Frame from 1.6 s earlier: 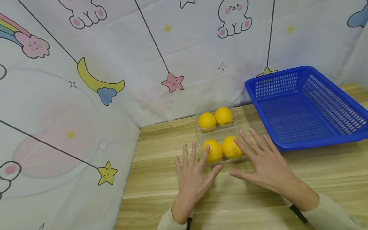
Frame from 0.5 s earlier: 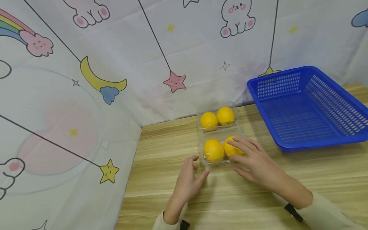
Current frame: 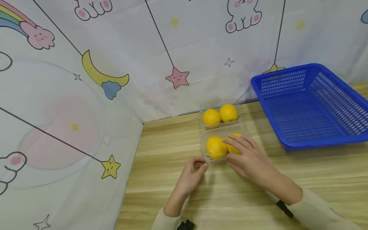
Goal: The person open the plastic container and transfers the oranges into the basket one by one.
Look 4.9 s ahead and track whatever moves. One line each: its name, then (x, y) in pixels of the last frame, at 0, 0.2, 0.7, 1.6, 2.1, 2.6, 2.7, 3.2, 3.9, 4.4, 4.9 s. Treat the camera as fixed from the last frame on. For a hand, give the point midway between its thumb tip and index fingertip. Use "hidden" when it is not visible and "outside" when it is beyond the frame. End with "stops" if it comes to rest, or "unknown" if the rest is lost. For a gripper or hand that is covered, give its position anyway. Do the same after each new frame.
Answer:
left hand: (203, 161) (205, 162) (206, 161) (207, 161) (207, 162) (204, 159) (203, 156) (214, 154) (230, 151) stops
right hand: (224, 161) (221, 160) (219, 160) (219, 160) (219, 160) (220, 159) (221, 159) (229, 160) (250, 148) (249, 153) (248, 152)

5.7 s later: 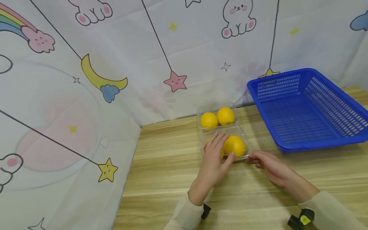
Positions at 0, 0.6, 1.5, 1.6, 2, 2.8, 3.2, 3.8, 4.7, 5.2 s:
orange: (214, 149) (214, 149) (214, 149) (214, 149) (214, 149) (214, 149) (212, 158) (212, 157) (212, 150) (231, 139)
left hand: (228, 144) (198, 131) (206, 154) (206, 155) (205, 161) (208, 177) (208, 179) (209, 180) stops
right hand: (243, 156) (243, 157) (243, 158) (242, 158) (247, 160) (219, 155) (206, 156) (206, 158) (205, 149) (222, 138)

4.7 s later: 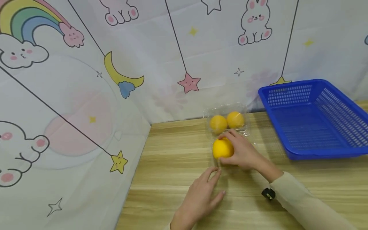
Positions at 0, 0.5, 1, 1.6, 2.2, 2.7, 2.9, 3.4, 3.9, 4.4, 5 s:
orange: (223, 149) (243, 139) (272, 128) (298, 123) (300, 129) (297, 137) (298, 138) (298, 141) (298, 141) (303, 142) (303, 142)
right hand: (216, 148) (233, 138) (261, 128) (287, 122) (290, 124) (286, 132) (287, 132) (287, 134) (289, 133) (289, 131) (249, 145)

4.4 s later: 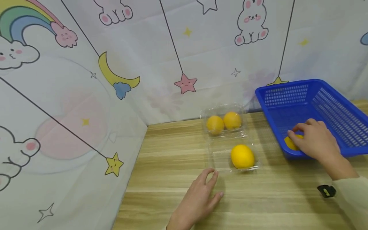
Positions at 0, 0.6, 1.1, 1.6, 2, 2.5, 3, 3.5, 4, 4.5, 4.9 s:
orange: (243, 157) (243, 157) (241, 155) (237, 154) (235, 153) (236, 148) (265, 125) (285, 118) (294, 121) (288, 124) (286, 126)
left hand: (217, 180) (217, 180) (217, 180) (217, 180) (218, 182) (219, 182) (220, 179) (226, 182) stops
right hand: (286, 131) (246, 145) (233, 154) (226, 153) (224, 153) (226, 147) (254, 124) (276, 112) (286, 113) (280, 118) (280, 122)

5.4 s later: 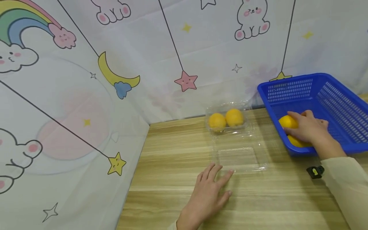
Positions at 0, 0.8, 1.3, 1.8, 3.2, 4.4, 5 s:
clear plastic clamshell container: (236, 147) (234, 147) (226, 147) (219, 146) (204, 146) (192, 141) (190, 138)
left hand: (228, 180) (227, 179) (219, 179) (210, 177) (195, 173) (179, 168) (177, 163)
right hand: (282, 119) (284, 119) (284, 118) (283, 117) (216, 152) (201, 150) (198, 146)

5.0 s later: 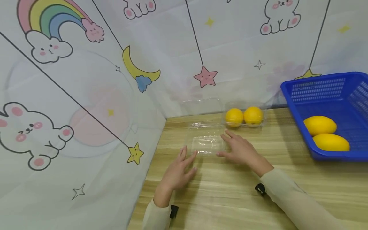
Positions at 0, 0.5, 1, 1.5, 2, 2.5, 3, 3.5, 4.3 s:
clear plastic clamshell container: (206, 135) (201, 130) (197, 131) stops
clear plastic container with two oranges: (244, 116) (244, 116) (244, 116) (244, 116) (244, 116) (246, 115) (248, 116) (250, 118) (257, 130)
left hand: (193, 158) (189, 154) (186, 153) (192, 150) (230, 137) (239, 124) (240, 124) (243, 125) (244, 136)
right hand: (215, 143) (210, 136) (228, 137) (237, 132) (242, 125) (242, 122) (245, 123) (250, 124) (256, 137)

